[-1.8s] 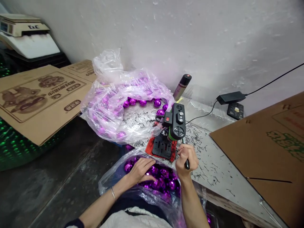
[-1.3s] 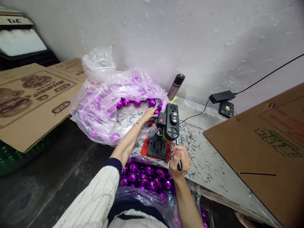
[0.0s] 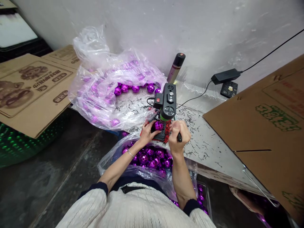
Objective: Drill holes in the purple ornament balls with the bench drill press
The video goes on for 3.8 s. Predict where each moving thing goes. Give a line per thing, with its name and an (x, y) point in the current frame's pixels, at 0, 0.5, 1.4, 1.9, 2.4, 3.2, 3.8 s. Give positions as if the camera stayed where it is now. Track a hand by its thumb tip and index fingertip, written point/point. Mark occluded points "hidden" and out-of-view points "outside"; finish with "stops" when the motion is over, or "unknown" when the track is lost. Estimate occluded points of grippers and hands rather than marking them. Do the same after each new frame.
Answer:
purple ornament ball: (157, 92) (157, 92) (157, 92) (157, 92) (157, 92) (157, 90) (141, 119)
black drill press lever: (179, 136) (174, 140) (171, 141) (172, 142) (175, 140) stops
left hand: (160, 131)/(156, 121) (160, 132)/(157, 121) (160, 132)/(157, 121) (160, 131)/(157, 121) (154, 165)/(152, 149) (160, 90)/(158, 88) (141, 116)/(141, 112)
right hand: (175, 125)/(170, 132) (172, 130)/(166, 134) (169, 135)/(165, 136) (171, 132)/(165, 136) stops

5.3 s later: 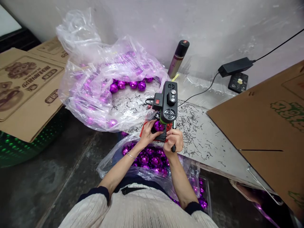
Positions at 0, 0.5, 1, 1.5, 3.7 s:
purple ornament ball: hidden (159, 126) (158, 126) (141, 152) hidden
black drill press lever: (173, 146) (173, 145) (181, 144) (178, 145) (183, 141)
right hand: (171, 138)/(165, 139) (171, 138)/(165, 139) (177, 131)/(170, 138) (176, 133)/(169, 139) (170, 139)/(177, 127)

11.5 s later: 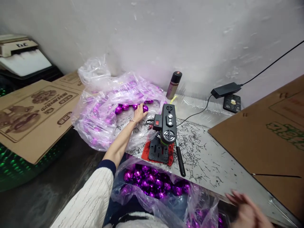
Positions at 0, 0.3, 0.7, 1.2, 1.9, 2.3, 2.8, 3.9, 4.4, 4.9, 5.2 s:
purple ornament ball: (144, 108) (134, 115) (145, 144) (157, 145) (160, 146) (161, 146) (161, 145) (158, 154) hidden hidden hidden
purple ornament ball: (135, 106) (135, 106) (135, 106) (135, 106) (135, 106) (135, 106) (135, 106) (135, 106) (135, 107) (137, 108) (145, 141)
black drill press lever: (181, 161) (181, 161) (181, 161) (181, 161) (181, 161) (181, 161) (175, 169) (182, 168) (177, 170) stops
left hand: (147, 112)/(144, 104) (132, 113)/(135, 114) (144, 145)/(144, 140) (161, 151)/(156, 140) (164, 151)/(159, 140) (164, 153)/(160, 139) (164, 153)/(160, 140) (163, 165)/(158, 147) (136, 103)/(133, 106) (138, 105)/(135, 106) (145, 141)/(144, 133)
right hand: (238, 209)/(242, 195) (179, 183)/(176, 175) (171, 191)/(166, 182) (173, 190)/(168, 182) (175, 188)/(170, 180) (176, 181)/(178, 172) (172, 159)/(168, 161) (178, 152)/(173, 162) (174, 157)/(169, 163) stops

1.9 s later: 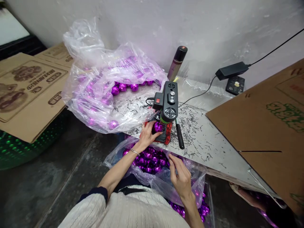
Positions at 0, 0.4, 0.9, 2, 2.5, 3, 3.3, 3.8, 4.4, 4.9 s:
purple ornament ball: (158, 127) (159, 128) (159, 127) (156, 135) hidden hidden hidden hidden hidden hidden
purple ornament ball: (134, 87) (134, 87) (134, 87) (134, 87) (134, 88) (135, 90) (144, 122) (156, 126) (159, 128) (160, 128)
black drill press lever: (180, 136) (180, 136) (173, 145) (181, 142) (175, 145) (175, 144) (176, 145) (175, 145) (173, 145) (168, 144)
left hand: (162, 133)/(157, 122) (162, 134)/(158, 121) (162, 134)/(158, 122) (160, 145)/(156, 129) (135, 84)/(131, 88) (136, 86)/(133, 87) (144, 122)/(142, 115) (160, 131)/(155, 121) (162, 134)/(158, 122) (162, 133)/(158, 122)
right hand: (171, 162)/(167, 155) (172, 156)/(176, 148) (171, 136)/(167, 139) (178, 129)/(172, 138) (173, 134)/(168, 140) (172, 134)/(167, 140) (172, 133)/(167, 139) (172, 134)/(167, 139) (171, 136)/(166, 139) (168, 139)/(165, 140)

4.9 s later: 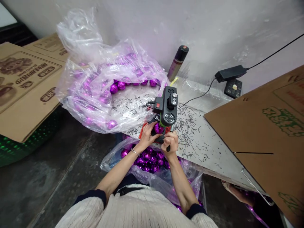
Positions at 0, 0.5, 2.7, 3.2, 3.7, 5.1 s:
purple ornament ball: (159, 128) (158, 149) hidden hidden hidden hidden
purple ornament ball: hidden hidden hidden (140, 120) (144, 122) (149, 126)
black drill press lever: (169, 146) (179, 141) (182, 139) stops
large clear plastic bag of purple balls: (108, 86) (108, 86) (105, 63) (107, 86) (108, 89) (108, 89)
left hand: (161, 133)/(158, 122) (160, 158)/(159, 142) outside (132, 121)/(133, 108) (144, 126)/(146, 118) (153, 127)/(149, 119)
right hand: (168, 140)/(165, 141) (171, 136)/(178, 131) (126, 130)/(120, 122) (125, 132)/(121, 125) (127, 145)/(124, 140) (151, 158)/(146, 157)

